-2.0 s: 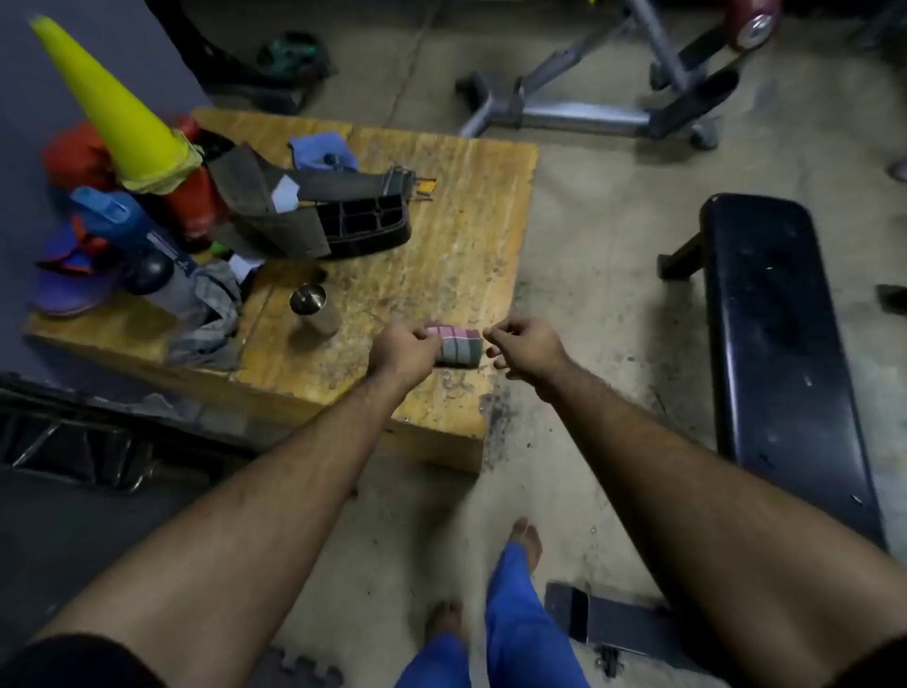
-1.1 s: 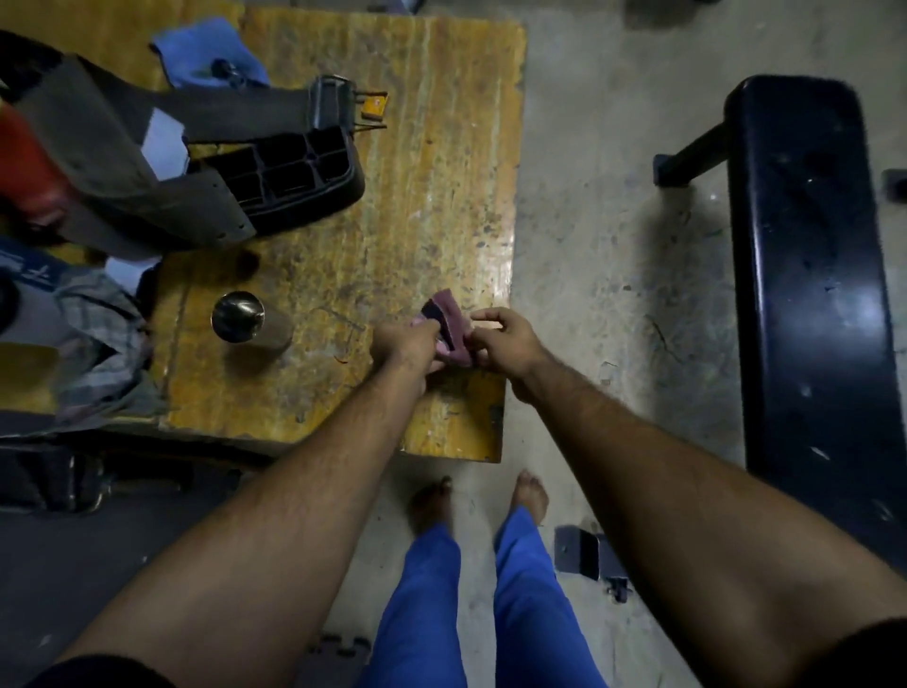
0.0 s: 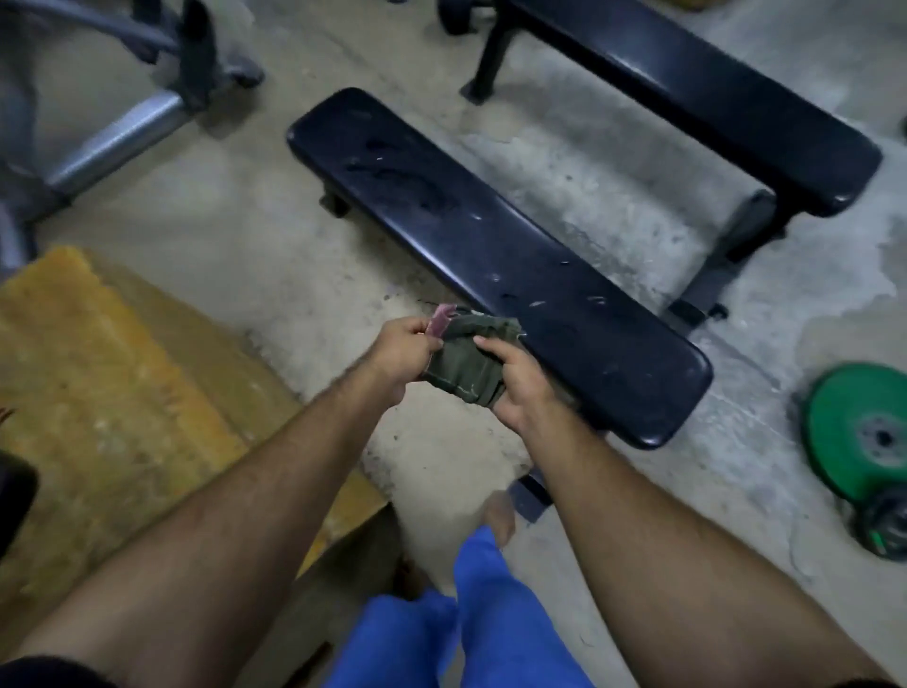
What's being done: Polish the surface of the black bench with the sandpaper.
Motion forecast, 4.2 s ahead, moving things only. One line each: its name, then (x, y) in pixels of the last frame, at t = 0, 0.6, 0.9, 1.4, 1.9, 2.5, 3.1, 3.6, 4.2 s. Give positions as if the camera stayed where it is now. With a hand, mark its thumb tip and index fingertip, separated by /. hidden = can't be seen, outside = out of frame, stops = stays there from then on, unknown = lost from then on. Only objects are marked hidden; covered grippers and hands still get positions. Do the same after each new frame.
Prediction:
folded pink and grey-green checked sandpaper cloth: (469, 356) (649, 368) (704, 368) (674, 374) (646, 347) (648, 351) (621, 385) (660, 374) (672, 346)
left hand: (439, 344)/(449, 336) (645, 339)/(633, 338) (655, 337)/(649, 335) (631, 360)/(635, 332) (620, 331)/(627, 310) (615, 332)/(619, 310) (605, 338)/(613, 316) (583, 309)/(592, 288) (588, 307)/(596, 289)
right hand: (470, 344)/(465, 340) (652, 365)/(648, 361) (701, 382)/(714, 363) (642, 367)/(673, 362) (624, 352)/(646, 331) (624, 358)/(649, 338) (594, 389)/(621, 368) (635, 370)/(670, 362) (648, 339)/(677, 333)

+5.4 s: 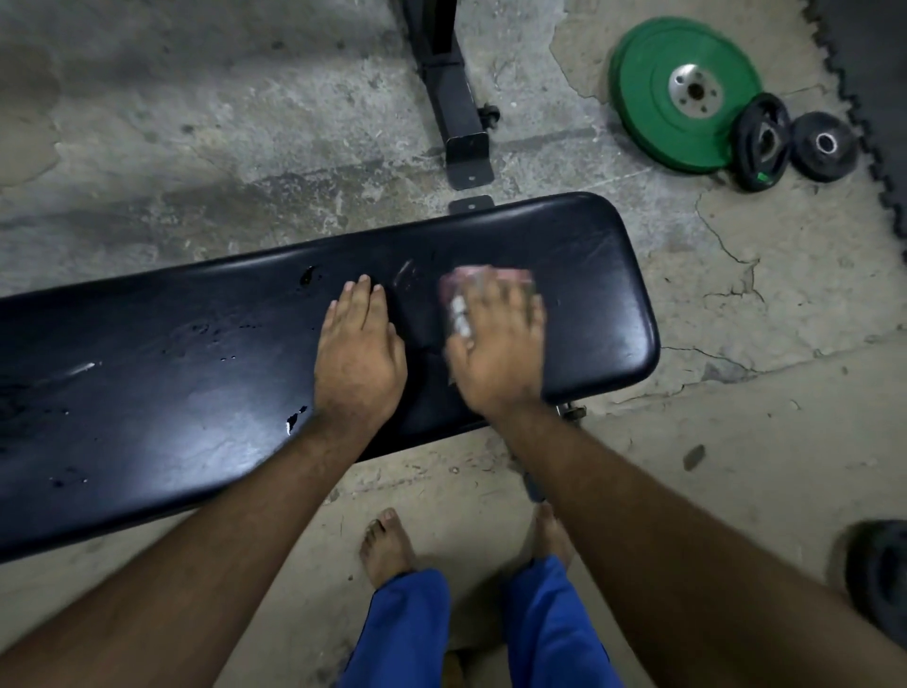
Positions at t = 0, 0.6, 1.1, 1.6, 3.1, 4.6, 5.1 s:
folded pink and grey-green checked sandpaper cloth: (485, 304) (429, 272) (385, 258) (423, 283) (310, 354) (329, 332) (321, 404)
left hand: (386, 329)/(372, 293) (354, 307)/(349, 269) (334, 307)/(326, 269) (331, 340)/(323, 293) (247, 345)/(234, 301) (228, 394)/(226, 344) (245, 395)/(237, 349)
right hand: (456, 336)/(468, 282) (417, 311)/(409, 263) (370, 291)/(362, 243) (391, 320)/(404, 267) (296, 398)/(291, 334) (329, 375)/(319, 315) (312, 461)/(289, 396)

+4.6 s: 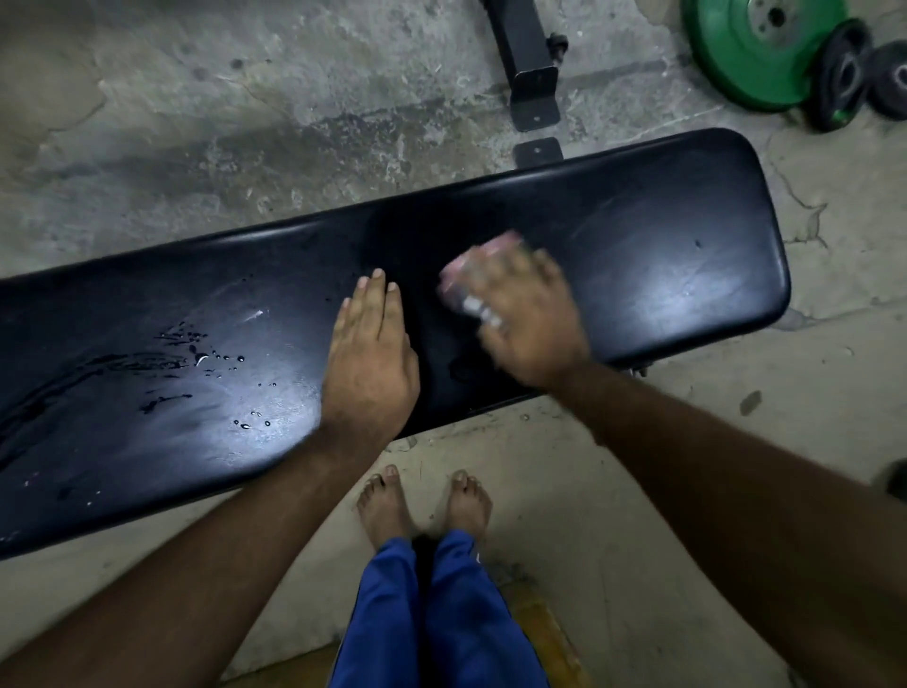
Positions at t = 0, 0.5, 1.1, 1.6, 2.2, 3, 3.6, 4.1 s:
folded pink and grey-green checked sandpaper cloth: (485, 277) (483, 348) (395, 363) (352, 269) (315, 244) (311, 317) (301, 370) (311, 279)
left hand: (397, 339)/(387, 289) (413, 340)/(399, 295) (314, 333)/(307, 289) (271, 327)/(266, 282) (250, 326)/(251, 277) (232, 349)/(237, 296) (188, 363)/(183, 310) (179, 353)/(178, 304)
right hand: (488, 320)/(471, 260) (477, 403)/(452, 341) (387, 416)/(366, 355) (344, 315)/(340, 249) (318, 301)/(297, 244) (294, 371)/(284, 307) (290, 427)/(273, 359) (288, 320)/(294, 260)

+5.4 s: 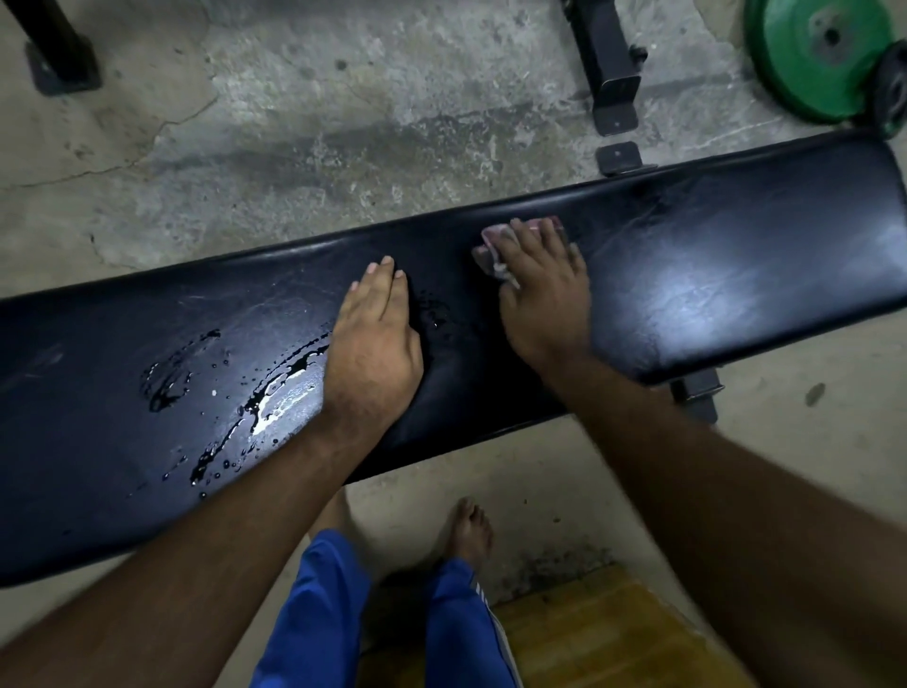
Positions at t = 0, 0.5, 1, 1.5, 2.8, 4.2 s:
folded pink and grey-green checked sandpaper cloth: (520, 251) (482, 354) (408, 373) (463, 253) (349, 301) (343, 302)
left hand: (399, 324)/(394, 278) (381, 358)/(377, 308) (334, 361)/(325, 312) (319, 344)/(310, 296) (276, 343)/(272, 289) (207, 354)/(206, 306)
right hand: (517, 282)/(506, 231) (484, 398)/(464, 338) (397, 431)/(378, 364) (437, 296)/(448, 237) (349, 353)/(329, 296) (315, 349)/(323, 285)

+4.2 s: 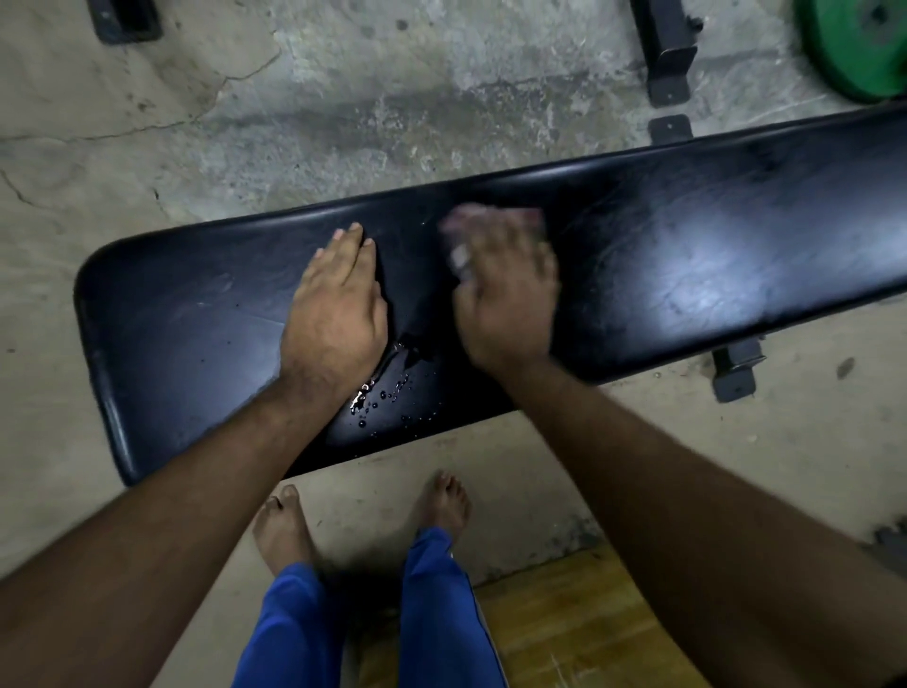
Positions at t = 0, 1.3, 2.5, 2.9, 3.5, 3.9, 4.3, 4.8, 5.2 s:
folded pink and grey-green checked sandpaper cloth: (492, 241) (409, 275) (392, 260) (293, 228) (234, 307) (360, 325) (304, 335) (238, 240) (113, 270)
left hand: (371, 286)/(364, 241) (310, 313)/(304, 258) (234, 353)/(200, 297) (211, 351)/(167, 300) (180, 364)/(138, 317) (188, 368)/(154, 319) (173, 374)/(148, 323) (134, 371)/(106, 319) (131, 372)/(99, 315)
right hand: (466, 286)/(468, 226) (414, 327)/(392, 262) (371, 299)/(371, 235) (261, 267)/(264, 200) (241, 356)/(211, 295) (337, 370)/(339, 302) (254, 378)/(282, 312) (217, 277)/(209, 214) (115, 320)/(84, 268)

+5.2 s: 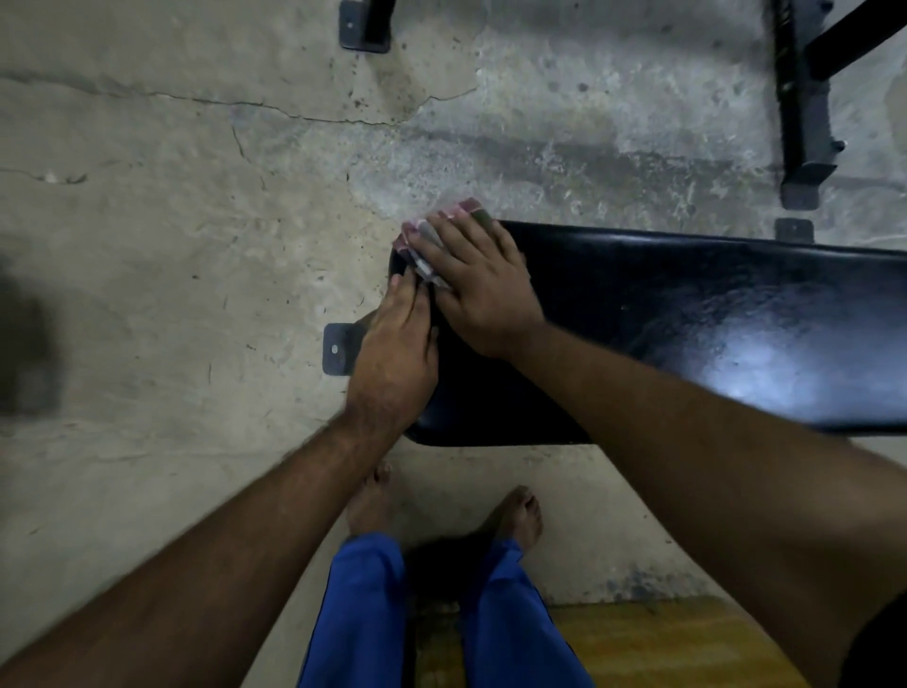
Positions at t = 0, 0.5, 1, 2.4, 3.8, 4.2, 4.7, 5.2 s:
folded pink and grey-green checked sandpaper cloth: (445, 241) (452, 226) (440, 225) (438, 320) (494, 238) (521, 294) (615, 334) (682, 291)
left hand: (430, 324)/(419, 273) (429, 331)/(408, 284) (433, 350)/(410, 314) (405, 433)/(391, 404) (442, 391)/(433, 346) (472, 371)/(467, 320) (507, 374)/(506, 331) (559, 330)/(563, 288)
right hand: (436, 280)/(417, 233) (438, 263)/(419, 216) (439, 261)/(412, 217) (433, 364)/(411, 310) (484, 272)/(473, 219) (523, 343)/(499, 289) (579, 375)/(597, 314) (662, 328)/(659, 274)

